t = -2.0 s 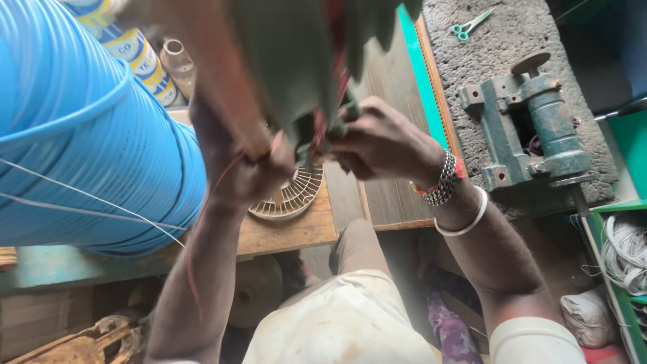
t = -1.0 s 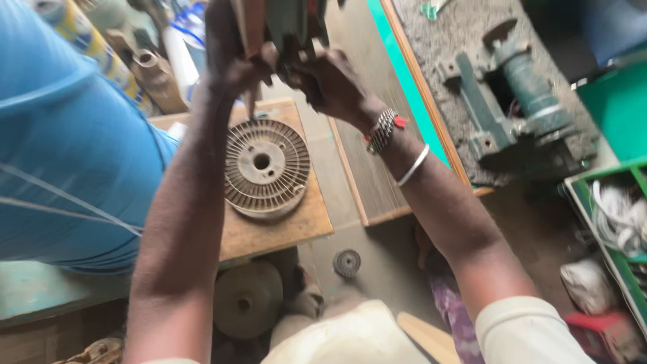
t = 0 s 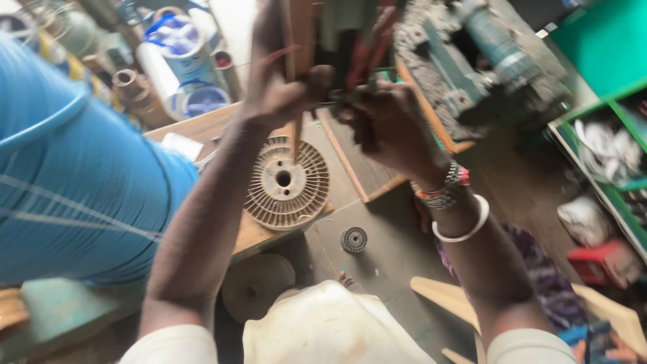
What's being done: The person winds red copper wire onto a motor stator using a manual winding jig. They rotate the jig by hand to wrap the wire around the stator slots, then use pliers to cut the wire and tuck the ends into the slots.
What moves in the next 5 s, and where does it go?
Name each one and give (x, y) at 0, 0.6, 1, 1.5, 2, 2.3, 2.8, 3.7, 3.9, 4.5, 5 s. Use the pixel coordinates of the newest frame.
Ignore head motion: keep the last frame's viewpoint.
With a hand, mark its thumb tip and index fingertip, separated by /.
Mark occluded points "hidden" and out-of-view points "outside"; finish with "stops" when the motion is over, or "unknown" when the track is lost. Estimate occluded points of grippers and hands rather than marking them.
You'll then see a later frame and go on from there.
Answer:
wooden winding jig with stepped grey formers: (323, 45) (347, 24) (324, 55) (350, 8) (362, 22) (360, 8) (354, 19) (369, 3) (377, 3) (372, 6) outside
red copper wire coil: (369, 45) (384, 22) (355, 64) (382, 12) (395, 30) (404, 5) (385, 31) (396, 26) outside (409, 6) (397, 4)
small brown cloth pad: (346, 111) (351, 124) (344, 127) (357, 129) (362, 170) (391, 202) outside hidden hidden hidden (348, 204)
left hand: (319, 76)/outside (329, 79)/(339, 12) (318, 79)/(316, 41) (329, 79)/(338, 8) (344, 86)/(356, 13) (340, 82)/(355, 12) (330, 88)/(349, 17) (341, 78)/(359, 8) (348, 74)/(365, 8) (343, 75)/(361, 5) (340, 71)/(351, 0)
right hand: (351, 112)/(341, 110) (357, 123)/(348, 123) (357, 134)/(344, 131) (370, 136)/(355, 131) (374, 175)/(370, 170) (394, 202)/(396, 199) outside (369, 148)/(357, 136) (440, 193)/(429, 186) (422, 189)/(410, 180) (370, 213)/(353, 203)

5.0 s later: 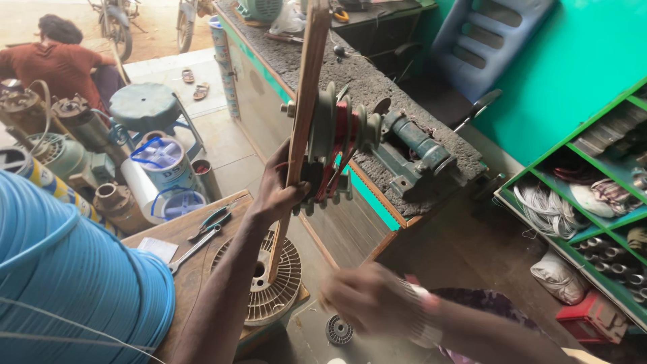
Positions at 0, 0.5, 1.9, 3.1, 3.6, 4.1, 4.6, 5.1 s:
wooden winding jig with stepped grey formers: (318, 136) (320, 149) (331, 172) (326, 166) (332, 170) (326, 160) (319, 152) (317, 154)
red copper wire coil: (341, 140) (345, 151) (355, 178) (346, 169) (362, 179) (357, 168) (353, 156) (347, 160)
small brown cloth pad: (327, 298) hidden (395, 100) hidden (401, 97) (388, 170) (376, 238) (365, 302)
left hand: (306, 188)/(308, 137) (306, 200)/(313, 147) (309, 216)/(321, 163) (312, 212)/(321, 162) (312, 216)/(323, 162) (313, 210)/(321, 160) (312, 200)/(314, 147) (309, 205)/(312, 151)
right hand: (347, 304)/(330, 296) (332, 264)/(316, 252) (402, 109)/(391, 96) (352, 165)/(343, 152) (374, 117)/(380, 111) (398, 168)/(399, 153) (383, 246)/(370, 243) (367, 279)/(365, 278)

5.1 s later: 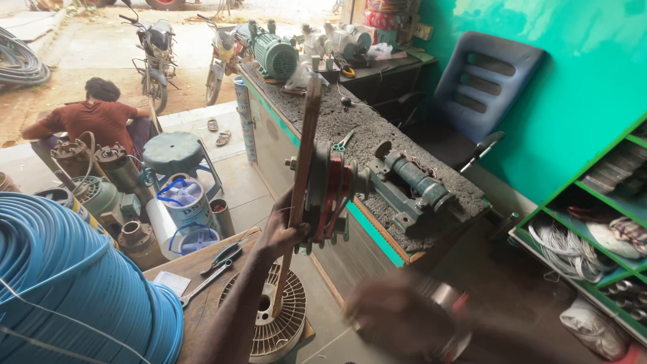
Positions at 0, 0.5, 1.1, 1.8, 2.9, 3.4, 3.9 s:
wooden winding jig with stepped grey formers: (314, 187) (311, 183) (316, 184) (323, 190) (335, 191) (305, 235) (293, 232)
red copper wire coil: (336, 190) (330, 185) (336, 185) (343, 193) (356, 231) hidden hidden
small brown cloth pad: (353, 320) (331, 313) hidden hidden hidden hidden hidden
left hand: (306, 231)/(312, 185) (305, 228)/(309, 184) (307, 227)/(313, 184) (311, 234)/(319, 193) (313, 237)/(317, 192) (313, 251)/(307, 203) (296, 255)/(294, 207)
right hand: (356, 297)/(353, 296) (341, 300)/(337, 297) (339, 306)/(336, 309) (389, 232)/(381, 230) (349, 220)/(342, 214) unknown

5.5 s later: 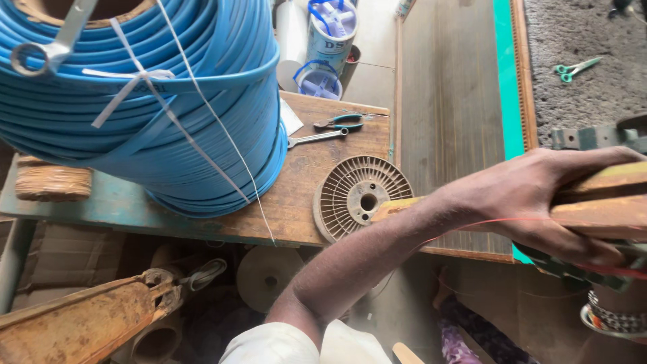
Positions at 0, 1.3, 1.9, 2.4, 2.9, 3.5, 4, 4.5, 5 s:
wooden winding jig with stepped grey formers: (596, 212) (599, 171) (603, 175) (612, 174) (612, 178) (611, 178) (611, 174) (604, 170) (600, 165)
red copper wire coil: (612, 271) outside outside outside outside (640, 201) (646, 197) (640, 194) (639, 193)
left hand: (594, 259)/(642, 171) (536, 223)/(573, 165) (544, 226)/(588, 159) (544, 228)/(588, 168) (542, 227)/(586, 164) (548, 229)/(591, 160) (547, 225)/(592, 155) (546, 225)/(587, 154) (542, 221)/(581, 153)
right hand: (592, 196)/(594, 186) outside outside outside outside outside outside (642, 198)/outside (603, 219)/(612, 208)

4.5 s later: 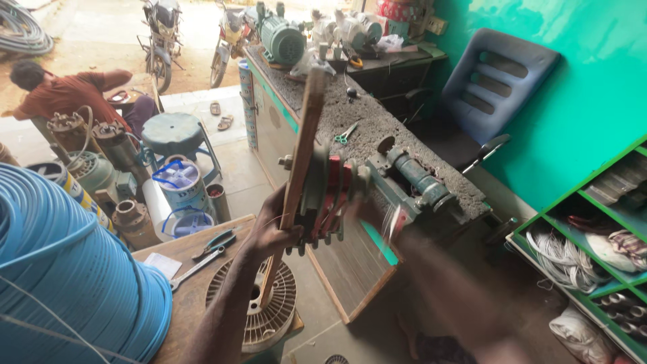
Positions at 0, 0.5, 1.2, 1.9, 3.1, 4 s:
wooden winding jig with stepped grey formers: (311, 187) (309, 186) (308, 182) (321, 191) (305, 178) (298, 184)
left hand: (300, 231)/(308, 183) (299, 231)/(306, 184) (295, 228)/(308, 183) (304, 238)/(316, 189) (294, 226)/(303, 177) (291, 230)/(294, 176)
right hand: (337, 190)/(334, 182) (331, 211)/(328, 203) (377, 280)/(372, 271) (351, 177)/(349, 170) (337, 311)/(334, 304) (319, 252)/(318, 247)

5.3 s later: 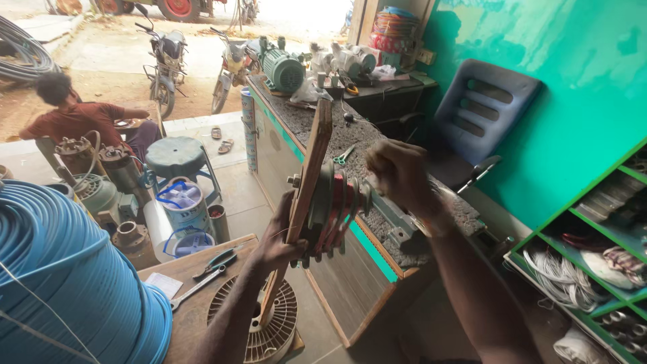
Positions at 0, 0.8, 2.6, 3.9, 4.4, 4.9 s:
wooden winding jig with stepped grey formers: (317, 200) (303, 195) (313, 208) (311, 201) (302, 204) (272, 208)
red copper wire coil: (339, 205) (324, 200) (337, 212) (333, 204) (327, 212) (300, 210)
small brown cloth pad: (375, 162) hidden (369, 171) (353, 242) (348, 228) (354, 258)
left hand: (304, 245)/(302, 187) (293, 242)/(295, 189) (299, 252)/(304, 198) (300, 245)/(301, 196) (296, 249)/(293, 191) (278, 251)/(277, 218)
right hand: (368, 173)/(369, 169) (323, 314)/(323, 310) (361, 177)/(372, 185) (365, 244)/(358, 245) (342, 215)/(342, 218) (368, 244)/(358, 239)

